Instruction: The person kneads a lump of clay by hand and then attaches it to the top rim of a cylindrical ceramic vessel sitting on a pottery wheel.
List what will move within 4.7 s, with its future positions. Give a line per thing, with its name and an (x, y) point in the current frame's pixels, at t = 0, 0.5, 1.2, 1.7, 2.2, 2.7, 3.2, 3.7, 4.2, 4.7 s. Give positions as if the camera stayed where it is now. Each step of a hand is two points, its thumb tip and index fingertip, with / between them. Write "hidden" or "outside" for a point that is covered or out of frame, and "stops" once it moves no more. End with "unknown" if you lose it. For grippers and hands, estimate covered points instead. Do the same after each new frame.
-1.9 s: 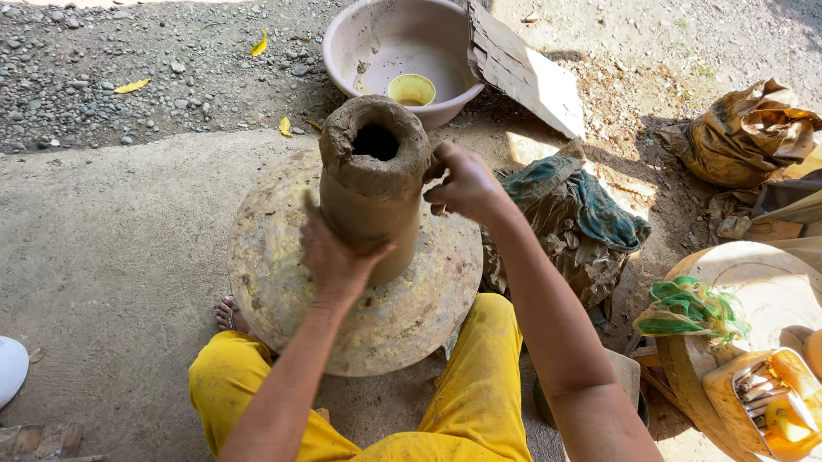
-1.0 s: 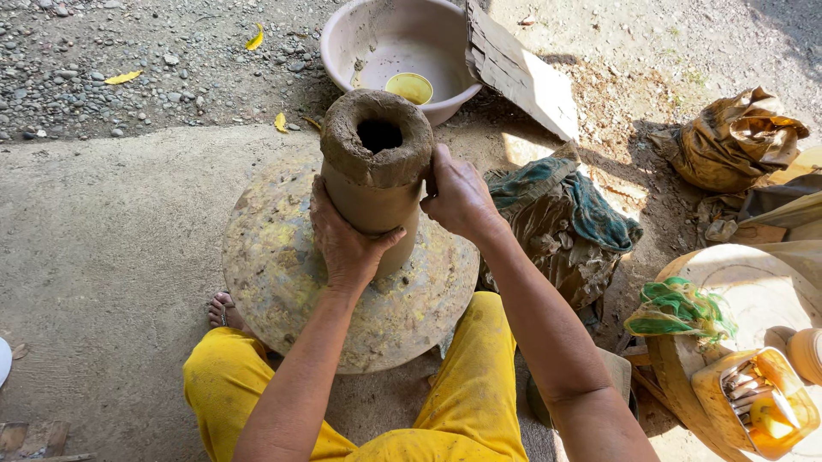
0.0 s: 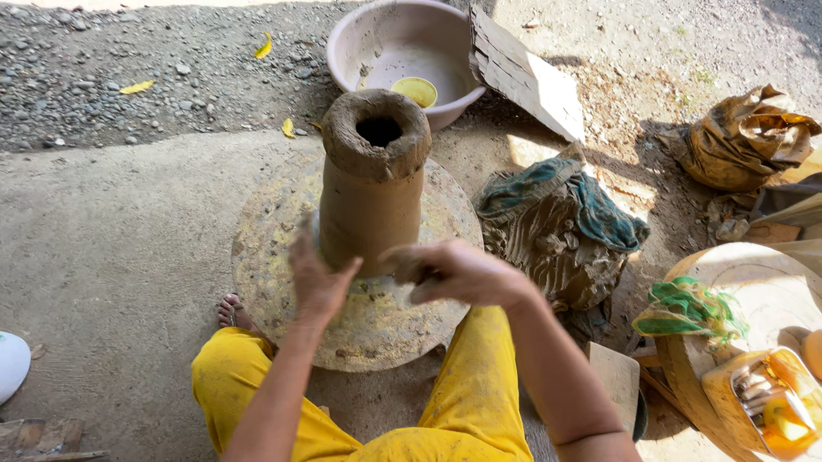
tall cylindrical clay vessel: (372, 184) (341, 172) (367, 187) (364, 188) (369, 185) (368, 186) (363, 186) (364, 185) (360, 179) (356, 188)
round pottery wheel: (358, 259) (343, 245) (348, 259) (343, 260) stops
small lump of clay: (424, 272) (646, 181) (384, 161) hidden hidden hidden hidden hidden hidden hidden
left hand: (362, 260)/(307, 214) (319, 280)/(296, 247) (404, 213)/(311, 156) (396, 200)/(320, 156) (392, 173)/(315, 110) (401, 184)/(308, 121) (403, 183)/(312, 124) (406, 183)/(315, 123) (404, 179)/(311, 123) (323, 125)/(293, 93)
right hand: (404, 299)/(377, 264) (639, 204)/(689, 159) (382, 158)/(371, 138) (379, 169)/(375, 156) (416, 136)/(415, 93) (380, 88)/(384, 99) (426, 127)/(410, 141) (377, 138)/(377, 124) (375, 208)/(390, 142) (366, 215)/(371, 148)

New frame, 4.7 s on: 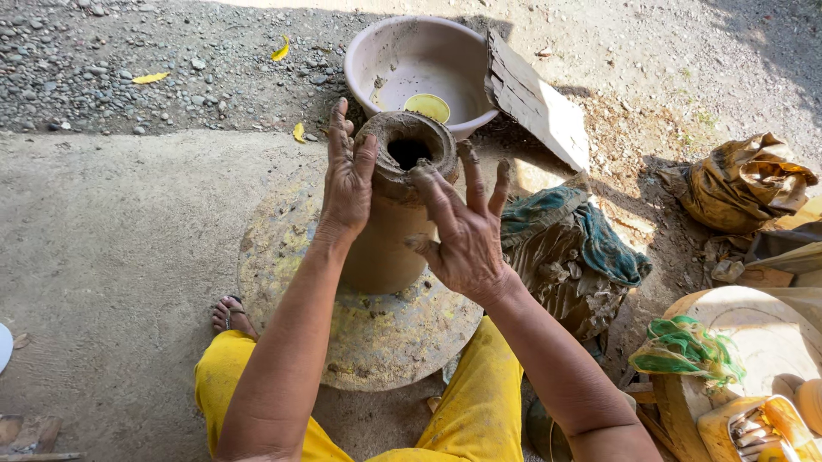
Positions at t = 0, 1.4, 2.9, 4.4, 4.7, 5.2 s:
tall cylindrical clay vessel: (394, 204) (386, 219) (383, 219) (374, 217) stops
left hand: (368, 138)/(339, 102) (398, 137)/(420, 94) (398, 138)/(419, 107) (390, 139)/(413, 99) (387, 131)/(413, 92) (403, 122)/(418, 101)
right hand: (407, 234)/(417, 167) (407, 346)/(436, 306) (369, 390)/(387, 366) (390, 380)/(404, 346) (423, 329)/(436, 289) (392, 376)/(408, 351)

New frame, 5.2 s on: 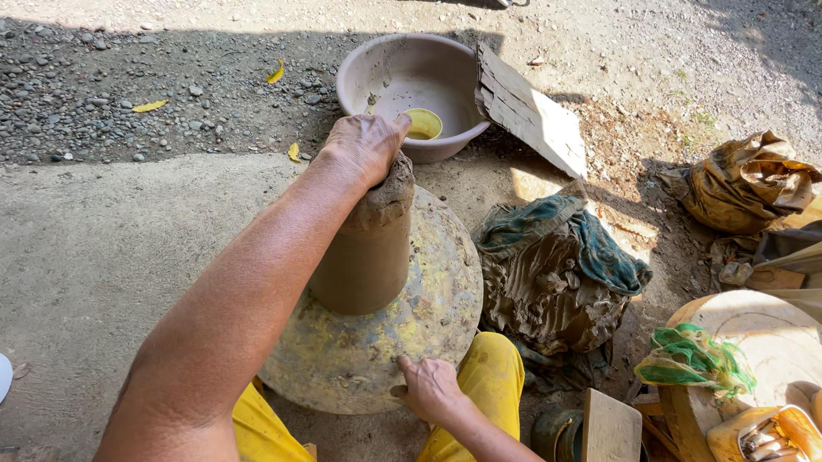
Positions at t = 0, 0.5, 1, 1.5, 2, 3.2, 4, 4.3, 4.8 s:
left hand: (385, 138)/(400, 117) (370, 145)/(385, 108) (369, 145)/(389, 89) (357, 133)/(386, 85) (380, 138)/(412, 99) (369, 162)/(378, 96) (359, 166)/(368, 99) (371, 146)/(396, 94) (360, 147)/(367, 90)
right hand: (390, 392)/(407, 366) (417, 348)/(427, 310) (390, 391)/(405, 366) (412, 366)/(425, 347) (383, 396)/(394, 388) (408, 369)/(417, 350) (402, 378)/(416, 360) (393, 385)/(405, 363) (413, 358)/(422, 336)

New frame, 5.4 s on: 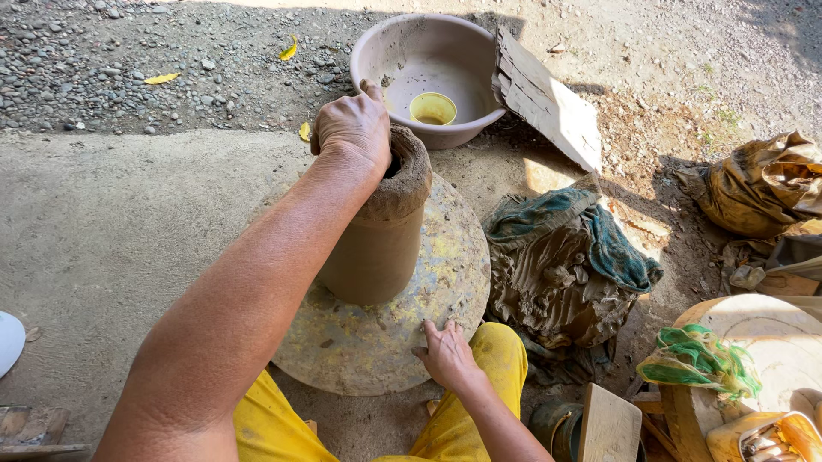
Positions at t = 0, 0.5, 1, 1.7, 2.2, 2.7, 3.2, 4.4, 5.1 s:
tall cylindrical clay vessel: (375, 218) (373, 213) (378, 211) (366, 193) (366, 193) (366, 193) (380, 211) (386, 213) (387, 216)
round pottery wheel: (366, 280) (366, 277) (360, 275) (373, 253) (373, 253) (373, 253) (380, 280) (360, 288) (357, 285)
small lump of clay: hidden hidden hidden hidden (551, 257) (557, 277) (587, 269) (429, 185) (413, 202)
left hand: (362, 135)/(357, 75) (311, 91)/(315, 61) (353, 139)/(363, 110) (375, 346)/(346, 316) (368, 334)/(339, 308) (345, 349)/(320, 317) (303, 314)/(275, 289) (411, 249)/(322, 189) (402, 223)/(345, 147)
right hand: (417, 353)/(429, 322) (439, 277)/(439, 261) (426, 166)/(432, 129) (568, 290)/(579, 282) (536, 278)/(548, 260) (556, 285)/(558, 285) (572, 273)/(579, 266) (425, 196)/(416, 181) (412, 215)/(398, 195)

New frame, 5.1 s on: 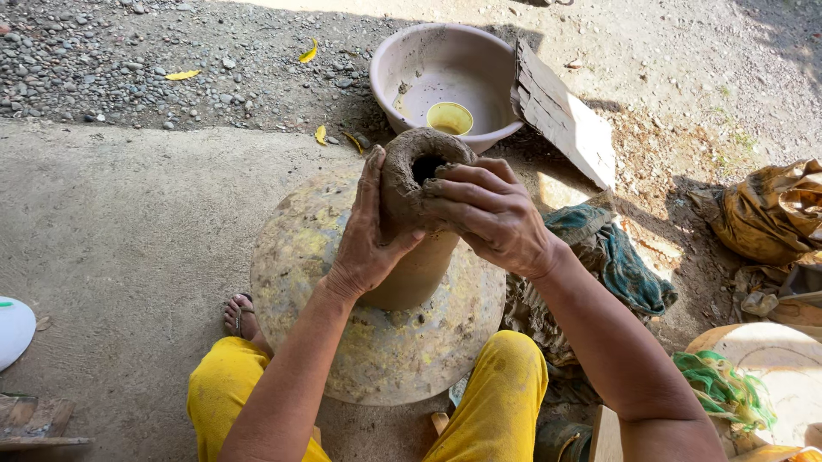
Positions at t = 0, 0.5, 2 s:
left hand: (426, 229)/(373, 152) (387, 163)/(369, 133) (395, 153)/(370, 109)
right hand: (437, 221)/(426, 201) (444, 217)/(437, 186) (509, 251)/(535, 212)

